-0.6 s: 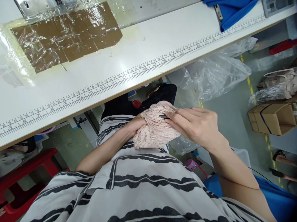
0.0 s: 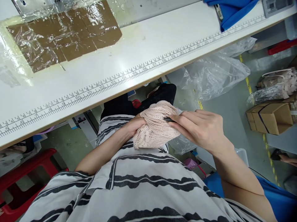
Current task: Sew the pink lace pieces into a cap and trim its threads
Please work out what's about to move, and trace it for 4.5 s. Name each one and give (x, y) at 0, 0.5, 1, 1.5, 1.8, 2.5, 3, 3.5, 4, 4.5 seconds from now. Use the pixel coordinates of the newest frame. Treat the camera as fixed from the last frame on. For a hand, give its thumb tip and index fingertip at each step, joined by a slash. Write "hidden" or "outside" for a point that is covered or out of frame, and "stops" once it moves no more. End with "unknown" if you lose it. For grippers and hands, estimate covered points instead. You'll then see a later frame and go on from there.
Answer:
black and green thread snips: (171, 120) (169, 120) (171, 120) (170, 119) (170, 118) (169, 119) (175, 111) (176, 114) stops
right hand: (170, 122)/(175, 119) (168, 122)/(172, 120) (170, 122)/(174, 120) (169, 119)/(173, 119) (169, 120)/(173, 119) (167, 120)/(172, 118) (170, 111)/(174, 111) (173, 116)/(176, 114) (170, 116)/(172, 114) (173, 116)/(176, 114)

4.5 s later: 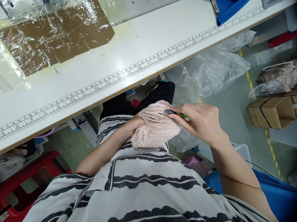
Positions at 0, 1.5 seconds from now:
black and green thread snips: (175, 113) (173, 120)
right hand: (171, 114)/(174, 113) (170, 121)/(171, 118)

